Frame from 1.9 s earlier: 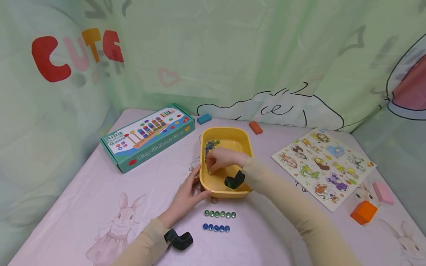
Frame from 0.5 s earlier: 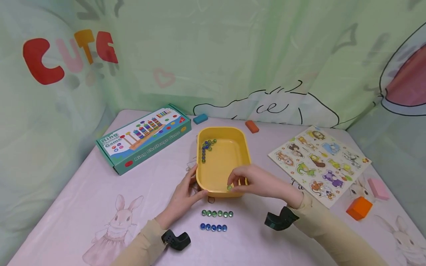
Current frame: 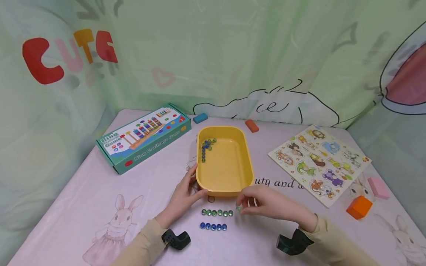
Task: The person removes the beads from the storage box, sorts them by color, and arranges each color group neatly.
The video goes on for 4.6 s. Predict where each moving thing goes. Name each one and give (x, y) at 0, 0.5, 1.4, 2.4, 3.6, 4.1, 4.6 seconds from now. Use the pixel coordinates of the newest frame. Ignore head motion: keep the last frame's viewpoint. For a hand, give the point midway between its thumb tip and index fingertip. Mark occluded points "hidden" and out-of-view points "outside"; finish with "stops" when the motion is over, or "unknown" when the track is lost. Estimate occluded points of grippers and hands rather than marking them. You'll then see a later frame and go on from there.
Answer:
green glass bead: (204, 160) (204, 160) (204, 160) (204, 160) (204, 160) (204, 162) (212, 166)
right hand: (248, 210) (247, 216) (245, 214) (232, 184) (217, 161) (214, 163) (219, 168)

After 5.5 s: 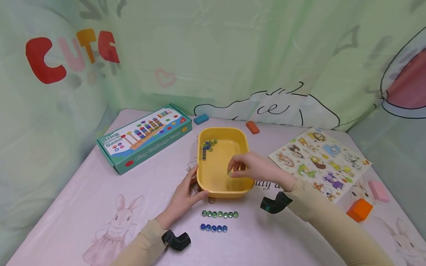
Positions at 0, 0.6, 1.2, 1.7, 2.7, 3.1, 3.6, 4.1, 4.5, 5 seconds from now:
green glass bead: (230, 174) (241, 196) (244, 216) (241, 214) stops
blue glass bead: (204, 158) (204, 158) (204, 158) (204, 158) (204, 158) (204, 158) (204, 158) (205, 156) (209, 160) (215, 165)
right hand: (239, 174) (251, 198) (253, 217) (251, 216) (249, 215) (235, 179) (220, 157) (214, 157) (215, 161) (223, 167)

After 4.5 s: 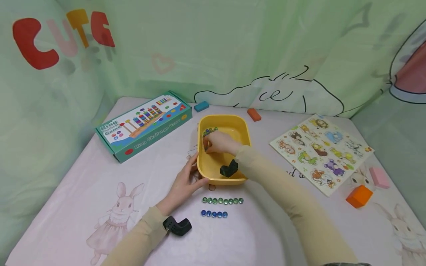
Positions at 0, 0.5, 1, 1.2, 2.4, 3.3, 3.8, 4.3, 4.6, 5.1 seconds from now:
blue glass bead: (209, 149) (215, 154) (222, 161) (229, 169) (232, 213) stops
right hand: (215, 150) (223, 157) (232, 162) (238, 170) (239, 213) (240, 204) (239, 181) (230, 161) (225, 150) (218, 143)

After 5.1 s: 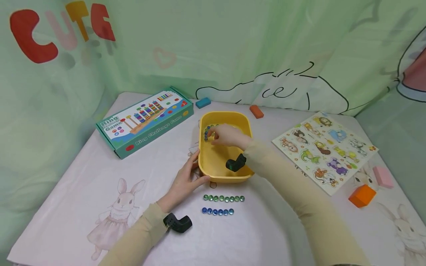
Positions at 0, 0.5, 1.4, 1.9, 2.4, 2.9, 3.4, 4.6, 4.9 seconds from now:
blue glass bead: (206, 140) (207, 141) (215, 151) (221, 158) (237, 183) (241, 210) (237, 212) stops
right hand: (219, 141) (216, 143) (222, 155) (232, 160) (249, 185) (251, 211) (247, 213) (245, 178) (236, 157)

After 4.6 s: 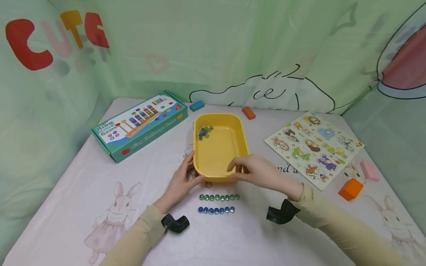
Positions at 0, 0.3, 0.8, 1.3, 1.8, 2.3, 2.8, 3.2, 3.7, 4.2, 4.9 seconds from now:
blue glass bead: (200, 138) (200, 138) (200, 138) (200, 138) hidden hidden hidden hidden (215, 148) (239, 184) (239, 208)
right hand: (238, 176) (230, 156) (220, 138) (213, 138) (211, 140) (212, 141) (211, 143) (211, 145) (226, 150) (248, 186) (248, 209)

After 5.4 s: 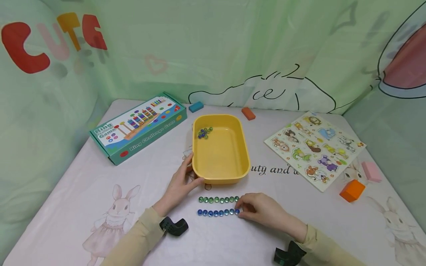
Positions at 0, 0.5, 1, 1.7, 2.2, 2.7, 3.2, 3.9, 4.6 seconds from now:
blue glass bead: (203, 135) (203, 135) (203, 135) (203, 135) hidden hidden hidden (223, 159) (243, 201)
right hand: (247, 212) (244, 198) (230, 175) (220, 145) (212, 139) (209, 143) (216, 149) (234, 160) (252, 202)

